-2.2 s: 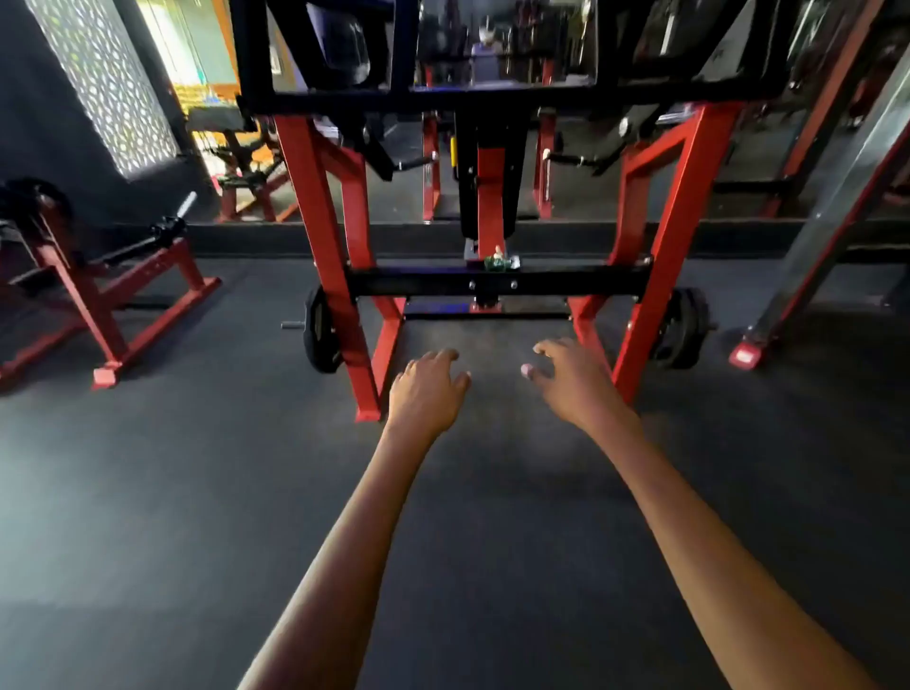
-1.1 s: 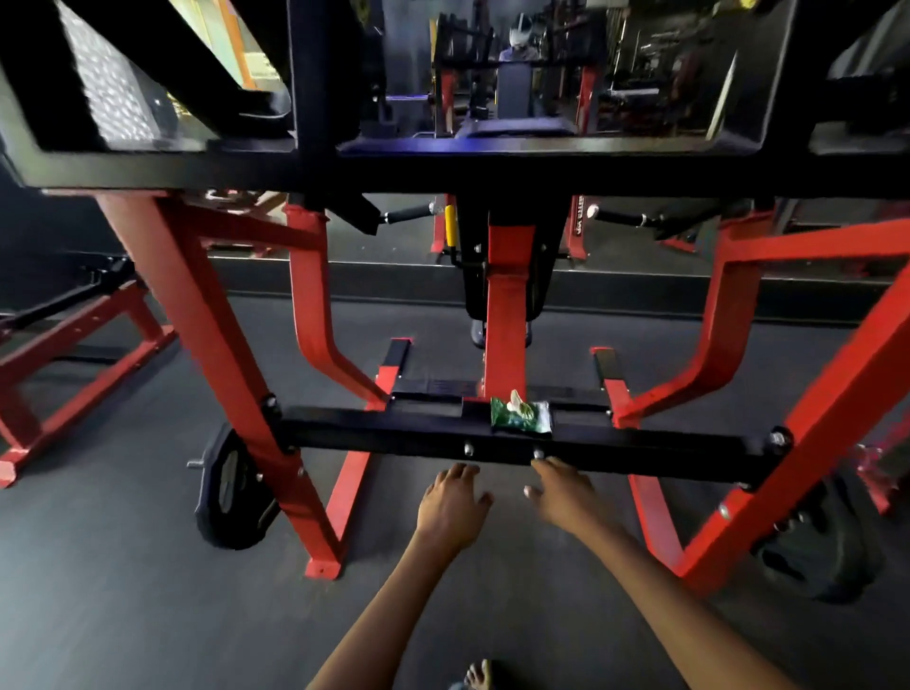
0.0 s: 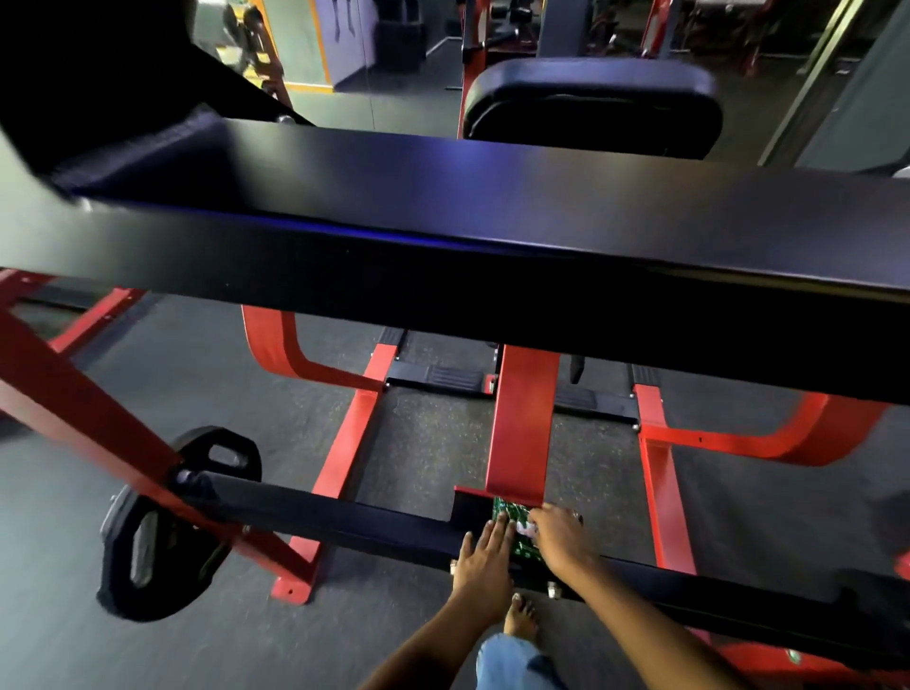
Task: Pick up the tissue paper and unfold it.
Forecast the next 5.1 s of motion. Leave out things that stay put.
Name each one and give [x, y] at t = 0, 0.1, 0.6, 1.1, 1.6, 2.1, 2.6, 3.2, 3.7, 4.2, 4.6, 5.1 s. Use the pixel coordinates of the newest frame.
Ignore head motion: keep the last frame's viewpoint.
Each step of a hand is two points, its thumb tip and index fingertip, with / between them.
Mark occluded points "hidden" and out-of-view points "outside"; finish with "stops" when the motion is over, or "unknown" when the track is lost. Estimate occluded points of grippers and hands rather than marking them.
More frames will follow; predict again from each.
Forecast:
white tissue paper: [526, 528] [525, 528] [537, 501] [463, 517] outside outside outside outside outside outside outside [41, 75]
left hand: [502, 569]/[504, 511] [506, 574]/[505, 512] [504, 568]/[504, 509] [399, 541]/[392, 516] outside outside outside outside outside outside outside [19, 78]/[24, 82]
right hand: [526, 522]/[533, 528] [535, 525]/[529, 534] [555, 477]/[550, 473] [452, 489]/[456, 481] outside outside outside outside outside outside outside [35, 72]/[40, 72]

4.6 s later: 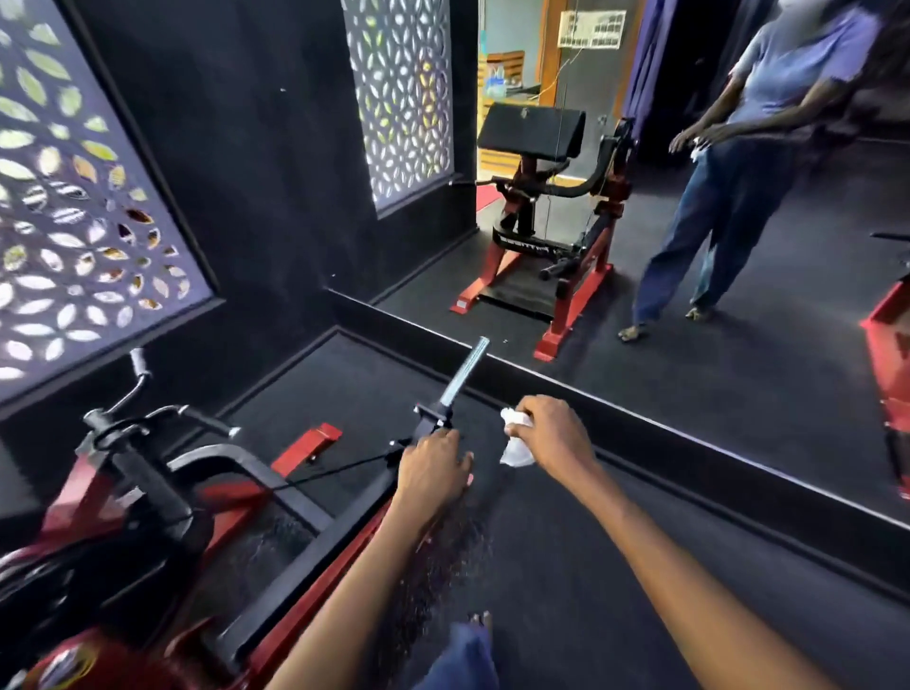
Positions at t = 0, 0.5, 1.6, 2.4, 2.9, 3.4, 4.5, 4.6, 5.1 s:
white tissue paper: [516, 438] [512, 301] [417, 232] [340, 279] [340, 265] [254, 282] [180, 297] [184, 298] [173, 303]
left hand: [468, 453]/[461, 448] [475, 301]/[471, 301] [401, 244]/[392, 250] [348, 287]/[341, 299] [346, 288]/[339, 300] [250, 284]/[250, 286] [162, 292]/[156, 299] [159, 295]/[159, 300] [172, 306]/[148, 319]
right hand: [508, 424]/[513, 419] [505, 294]/[510, 294] [409, 230]/[412, 230] [335, 279]/[332, 281] [337, 269]/[335, 262] [249, 280]/[247, 282] [152, 286]/[156, 295] [139, 285]/[144, 287] [161, 292]/[137, 296]

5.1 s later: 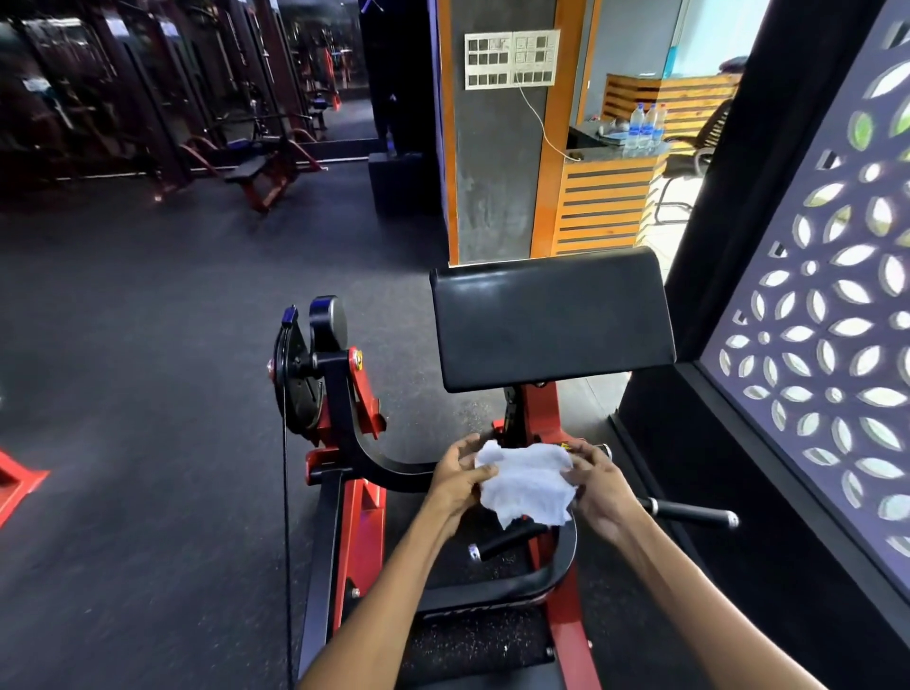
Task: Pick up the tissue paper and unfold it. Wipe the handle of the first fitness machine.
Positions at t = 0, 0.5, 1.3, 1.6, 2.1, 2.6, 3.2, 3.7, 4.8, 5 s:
white tissue paper: [528, 484] [521, 463] [520, 466] [521, 450] [519, 478] [555, 493] [551, 492] [551, 499] [546, 503] [541, 514]
left hand: [497, 471]/[484, 440] [474, 428]/[491, 412] [482, 447]/[496, 449] [492, 469]/[491, 451] [492, 477]/[487, 467] [531, 499]/[535, 490] [535, 487]/[530, 467] [529, 498]/[538, 491] [485, 471]/[487, 449] [490, 472]/[496, 453]
right hand: [560, 476]/[559, 446] [566, 432]/[561, 437] [553, 442]/[544, 449] [547, 472]/[543, 439] [541, 458]/[552, 470] [559, 460]/[559, 447] [553, 490]/[545, 487] [564, 497]/[548, 492] [550, 514]/[547, 498] [545, 538]/[537, 516]

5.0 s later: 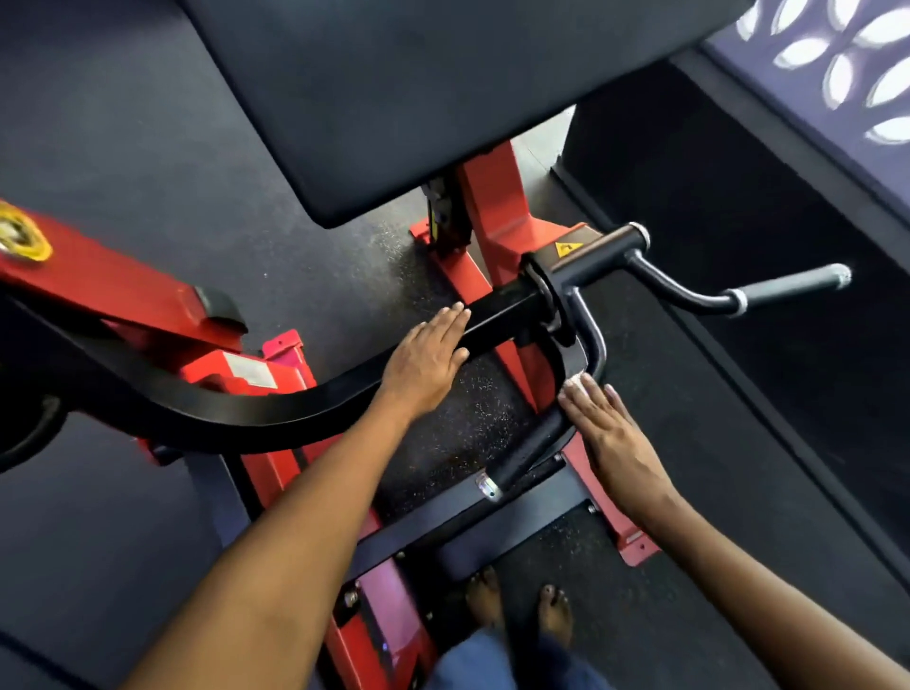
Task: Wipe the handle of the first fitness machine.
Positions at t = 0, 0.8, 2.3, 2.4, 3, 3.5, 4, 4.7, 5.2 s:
white tissue paper: [574, 386] [468, 496] [577, 372] [603, 399] [512, 495] [504, 448] [509, 460] [515, 476] [550, 406]
right hand: [596, 425]/[567, 390] [505, 501]/[467, 489] [590, 406]/[567, 379] [613, 448]/[598, 405] [511, 499]/[495, 471] [539, 482]/[498, 450] [510, 450]/[502, 455] [526, 472]/[501, 453] [604, 400]/[553, 394]

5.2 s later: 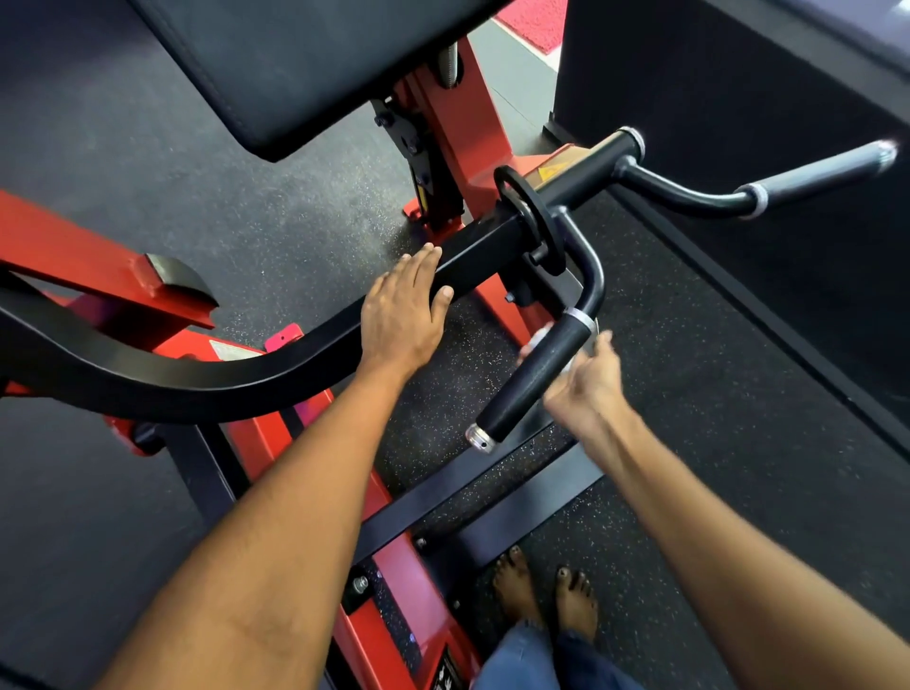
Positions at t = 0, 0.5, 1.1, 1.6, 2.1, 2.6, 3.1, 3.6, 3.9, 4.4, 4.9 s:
white tissue paper: [546, 343] [617, 292] [549, 326] [468, 424] [723, 294] [906, 122] [816, 132] [753, 195] [737, 191] [842, 157] [852, 147]
left hand: [444, 285]/[431, 247] [444, 287]/[431, 252] [444, 286]/[431, 251] [444, 286]/[428, 249] [540, 250]/[507, 213] [673, 146]/[632, 112] [654, 166]/[615, 131] [650, 165]/[617, 129] stops
right hand: [607, 329]/[547, 327] [623, 310]/[606, 285] [562, 342]/[536, 341] [501, 450]/[467, 434] [729, 299]/[716, 282] outside/[902, 118] [828, 160]/[796, 151] [774, 242]/[740, 214] [801, 212]/[749, 189] outside/[837, 156] [865, 161]/[857, 136]

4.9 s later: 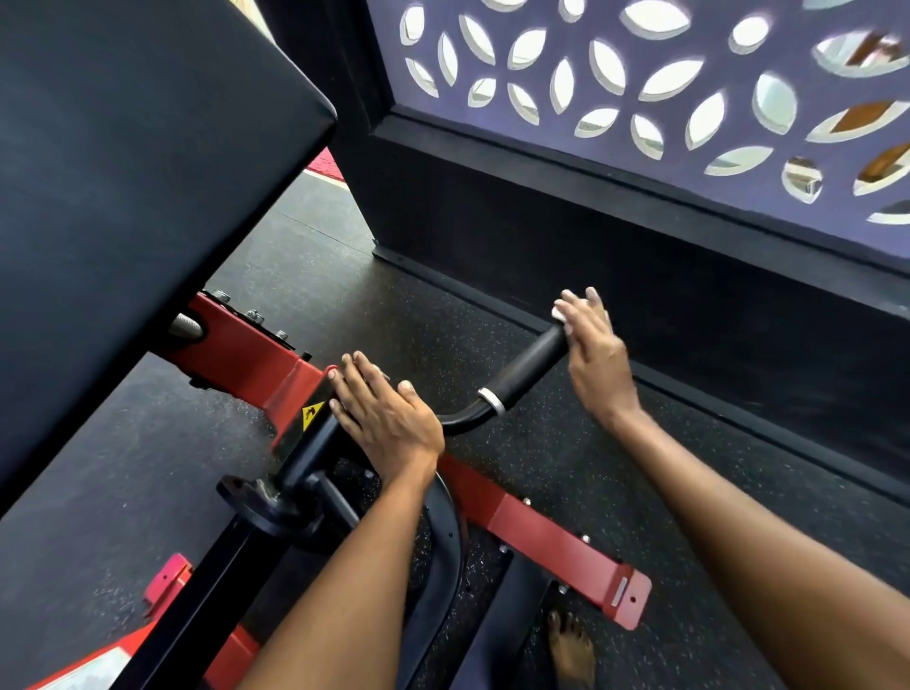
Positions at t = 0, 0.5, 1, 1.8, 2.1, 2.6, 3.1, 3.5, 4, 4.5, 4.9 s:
white tissue paper: [559, 314] [570, 309] [581, 303] [618, 318] [504, 366] [483, 389] [582, 329] [520, 442] [465, 556] [431, 521] [392, 615]
left hand: [396, 384]/[350, 356] [398, 385]/[352, 357] [398, 385]/[352, 358] [395, 384]/[351, 357] [395, 385]/[352, 357] [398, 386]/[353, 356] [397, 386]/[352, 357] [406, 394]/[358, 373] outside/[405, 675] [398, 669]/[371, 656] [398, 674]/[366, 655]
right hand: [573, 326]/[560, 302] [541, 310]/[546, 331] [585, 295]/[579, 293] [625, 332]/[620, 307] [534, 396]/[501, 364] [491, 375]/[481, 386] [589, 321]/[566, 316] [533, 443]/[513, 432] [481, 563]/[463, 551] [450, 533]/[429, 512] [407, 649]/[398, 616]

